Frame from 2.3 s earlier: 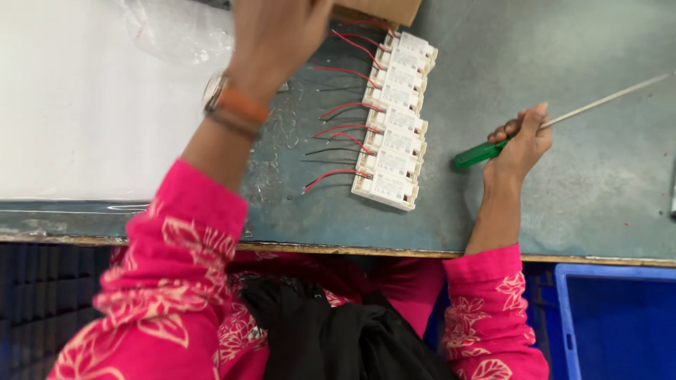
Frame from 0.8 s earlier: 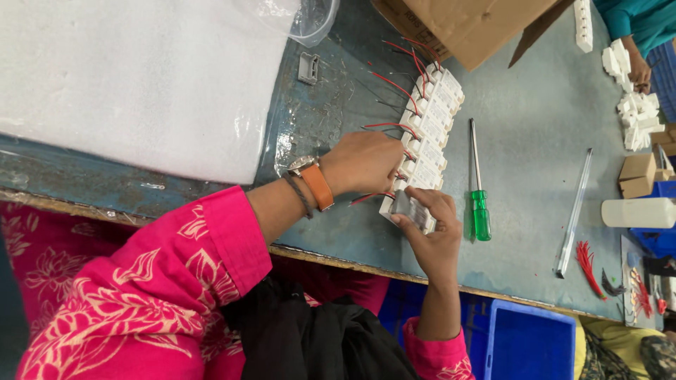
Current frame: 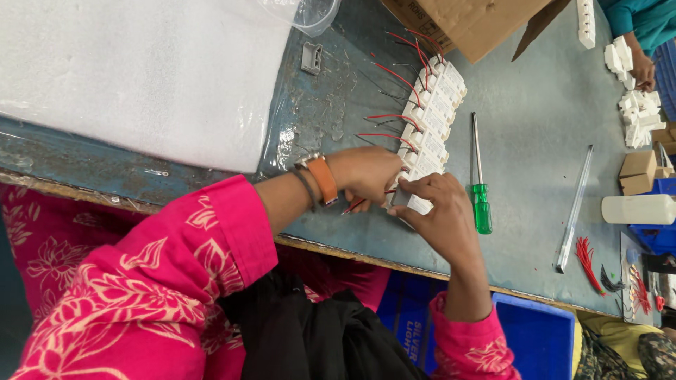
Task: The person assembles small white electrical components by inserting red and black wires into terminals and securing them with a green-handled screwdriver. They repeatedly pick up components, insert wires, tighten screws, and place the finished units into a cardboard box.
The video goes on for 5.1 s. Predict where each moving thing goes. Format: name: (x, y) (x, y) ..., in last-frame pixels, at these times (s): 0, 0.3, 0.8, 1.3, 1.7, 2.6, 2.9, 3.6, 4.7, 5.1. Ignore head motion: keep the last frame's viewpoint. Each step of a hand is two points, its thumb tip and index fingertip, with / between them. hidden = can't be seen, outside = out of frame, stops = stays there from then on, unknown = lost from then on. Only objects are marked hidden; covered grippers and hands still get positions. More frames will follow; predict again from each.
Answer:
green-handled screwdriver: (480, 177) (480, 177) (480, 177) (501, 185) (518, 228) (570, 217) (512, 185) (497, 165) (484, 184) (484, 184)
white wired driver module: (412, 205) (403, 210) (406, 211) (408, 214) (406, 215) (408, 219) (410, 220) outside outside outside
white wired driver module: (425, 169) (425, 169) (425, 169) (425, 169) (425, 169) (425, 169) (425, 169) (425, 169) (408, 186) (387, 206)
small grey terminal cover: (402, 197) (393, 203) (394, 206) (396, 207) (397, 208) (394, 213) (393, 211) hidden outside outside
small grey terminal cover: (311, 58) (311, 58) (311, 58) (311, 58) (311, 58) (311, 58) (311, 58) (311, 58) (406, 183) (382, 206)
left hand: (382, 196)/(368, 198) (367, 212)/(353, 214) (368, 223)/(358, 223) (375, 211)/(361, 215) (372, 211)/(358, 214) (372, 214)/(357, 217) (371, 209)/(355, 214) outside (368, 180)/(362, 180) (353, 207)/(348, 202)
right hand: (393, 213)/(402, 184) (390, 219)/(393, 191) (393, 222)/(400, 197) (508, 182)/(499, 184) (589, 236)/(525, 245) (511, 197)/(480, 213) (491, 174)/(496, 168) (479, 166)/(486, 155) (391, 198)/(408, 166) (368, 224)/(379, 192)

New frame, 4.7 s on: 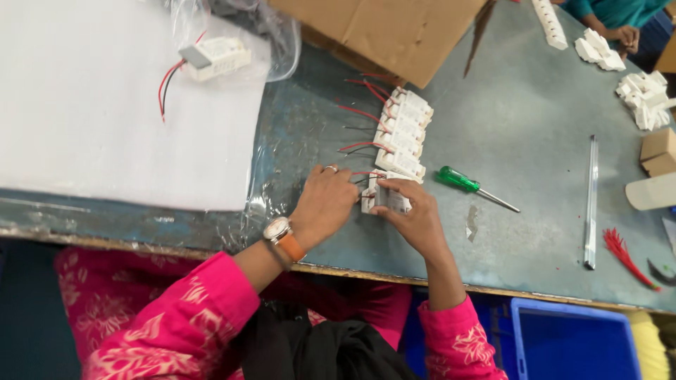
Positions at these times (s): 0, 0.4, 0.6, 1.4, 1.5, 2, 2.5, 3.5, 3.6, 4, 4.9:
green-handled screwdriver: (476, 189) (476, 189) (476, 189) (476, 189) (476, 189) (476, 189) (476, 189) (476, 189) (451, 237) (544, 225) (521, 244)
white wired driver module: (388, 199) (375, 220) stops
small grey terminal cover: (382, 196) (360, 217) (356, 215) (355, 215) (354, 214) (345, 210) (349, 210) (356, 220) stops
left hand: (350, 200)/(347, 201) (339, 225)/(335, 221) (337, 222)/(337, 219) (334, 221)/(335, 221) (334, 221)/(335, 220) (333, 222)/(335, 218) (342, 235)/(352, 218) (337, 228)/(342, 216) (337, 227)/(342, 214) (341, 222)/(332, 224) (339, 223)/(331, 224)
right hand: (373, 211)/(382, 181) (358, 239)/(362, 208) (362, 238)/(364, 205) (362, 237)/(364, 206) (359, 237)/(363, 205) (356, 232)/(353, 207) (387, 213)/(392, 176) (450, 241)/(437, 233) (458, 238)/(450, 235) (560, 235)/(523, 238) (478, 241)/(442, 231)

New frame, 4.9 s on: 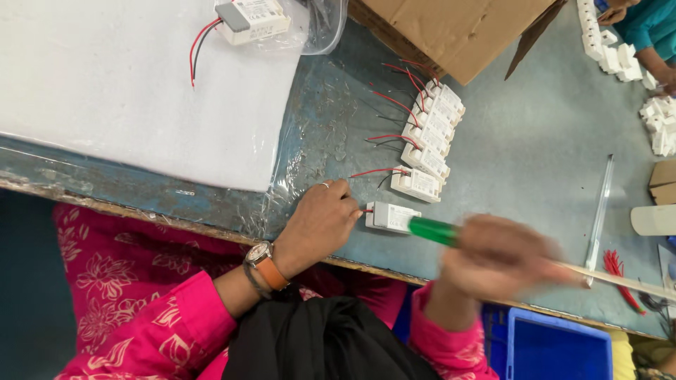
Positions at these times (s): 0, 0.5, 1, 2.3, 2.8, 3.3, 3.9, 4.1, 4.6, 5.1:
green-handled screwdriver: (549, 264) (481, 165) (526, 173) (531, 171) (515, 161) (513, 154) (509, 147) stops
clear plastic bag of grey covers: (306, 23) (306, 23) (306, 23) (306, 23) outside outside outside outside outside outside
left hand: (359, 216)/(350, 216) (357, 218)/(349, 216) outside unknown
right hand: (521, 262)/(474, 242) (461, 180)/(439, 193) (541, 172)/(513, 175) (538, 162)/(510, 169) (518, 153)/(494, 164) (517, 147)/(493, 160) (510, 143)/(490, 154) (504, 143)/(487, 154) (500, 142)/(486, 154) (495, 141)/(481, 152)

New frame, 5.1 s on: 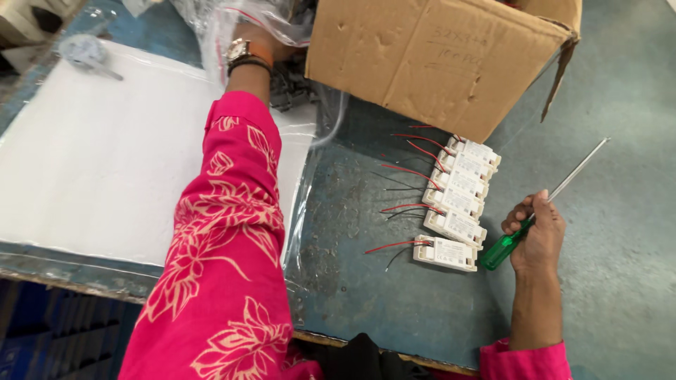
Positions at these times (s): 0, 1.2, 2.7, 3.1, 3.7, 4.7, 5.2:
green-handled screwdriver: (543, 204) (548, 244) (533, 236) (533, 236) (533, 236) (533, 236) outside
white wired driver module: (446, 253) (446, 253) (428, 305) (441, 312) (447, 311) (434, 304) (432, 306)
small grey terminal cover: hidden hidden hidden (420, 316) (413, 312) (405, 306) (401, 309)
clear plastic bag of grey covers: (259, 47) (201, 160) stops
left hand: (302, 52)/(267, 39) (341, 219)/(354, 205) (376, 321)/(373, 317) (380, 309)/(384, 303) (382, 310)/(380, 311) stops
right hand: (543, 192)/(528, 206) (528, 216)/(553, 202) (377, 204)/(381, 177) (427, 324)/(412, 298) (409, 333)/(413, 287) (526, 241)/(545, 224) outside

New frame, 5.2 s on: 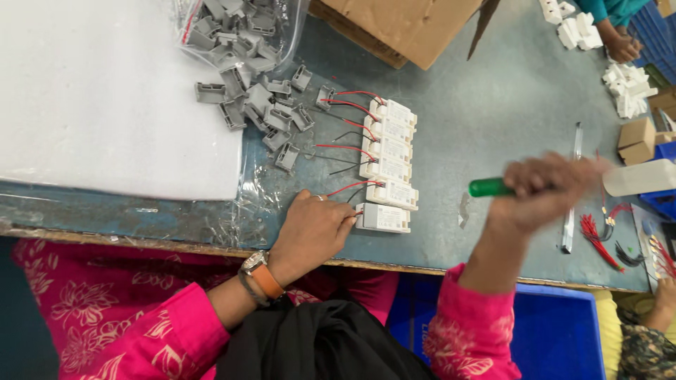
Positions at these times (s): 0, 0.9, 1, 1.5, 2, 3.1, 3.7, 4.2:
green-handled screwdriver: (570, 179) (489, 203) (487, 184) (496, 184) (481, 183) (463, 170) stops
white wired driver module: (392, 193) (392, 193) (392, 193) (392, 193) (392, 193) (394, 195) (403, 201) (405, 201)
small grey terminal cover: (371, 215) (372, 223) (380, 232) hidden hidden hidden hidden hidden
small grey terminal cover: hidden hidden hidden hidden hidden (402, 188) (383, 194) (381, 194)
left hand: (353, 219)/(349, 220) (352, 226)/(343, 227) (364, 229)/(351, 231) outside (328, 103)/(329, 95) (396, 182)/(394, 175) (364, 204)/(360, 204) (370, 210)/(361, 205)
right hand: (586, 174)/(552, 183) (471, 204)/(444, 223) (478, 183)/(453, 207) (499, 172)/(482, 181) (457, 173)/(489, 161) (398, 203)/(411, 170) (385, 208)/(385, 175) (381, 210)/(377, 180)

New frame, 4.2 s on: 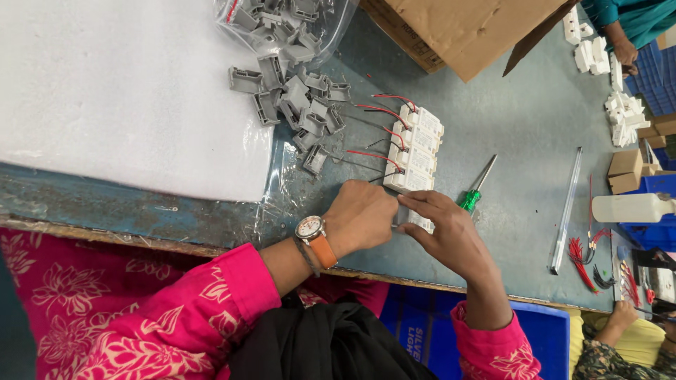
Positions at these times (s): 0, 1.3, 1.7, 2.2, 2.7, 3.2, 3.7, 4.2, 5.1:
green-handled screwdriver: (476, 188) (476, 188) (572, 207) (560, 215) (518, 225) (474, 162) (476, 166) (506, 169) (484, 162)
white wired driver module: (417, 216) (401, 206) (402, 202) (399, 208) (387, 204) (398, 208) hidden hidden hidden
small grey terminal cover: (402, 213) (398, 212) (399, 209) (397, 215) (392, 217) (449, 228) hidden hidden hidden
left hand: (386, 225)/(376, 219) (396, 225)/(375, 222) (383, 214)/(374, 216) (376, 214)/(368, 217) (374, 220)/(364, 222) (456, 211)/(431, 214) (424, 54)/(407, 42) (371, 99)/(377, 86) (389, 171)/(381, 167)
right hand: (401, 230)/(401, 198) (479, 183)/(504, 179) (573, 208)/(553, 206) (538, 196)/(482, 214) (507, 218)/(469, 235) (463, 159)/(481, 149) (465, 169)/(489, 146) (503, 157)/(509, 143) (408, 184)/(416, 148)

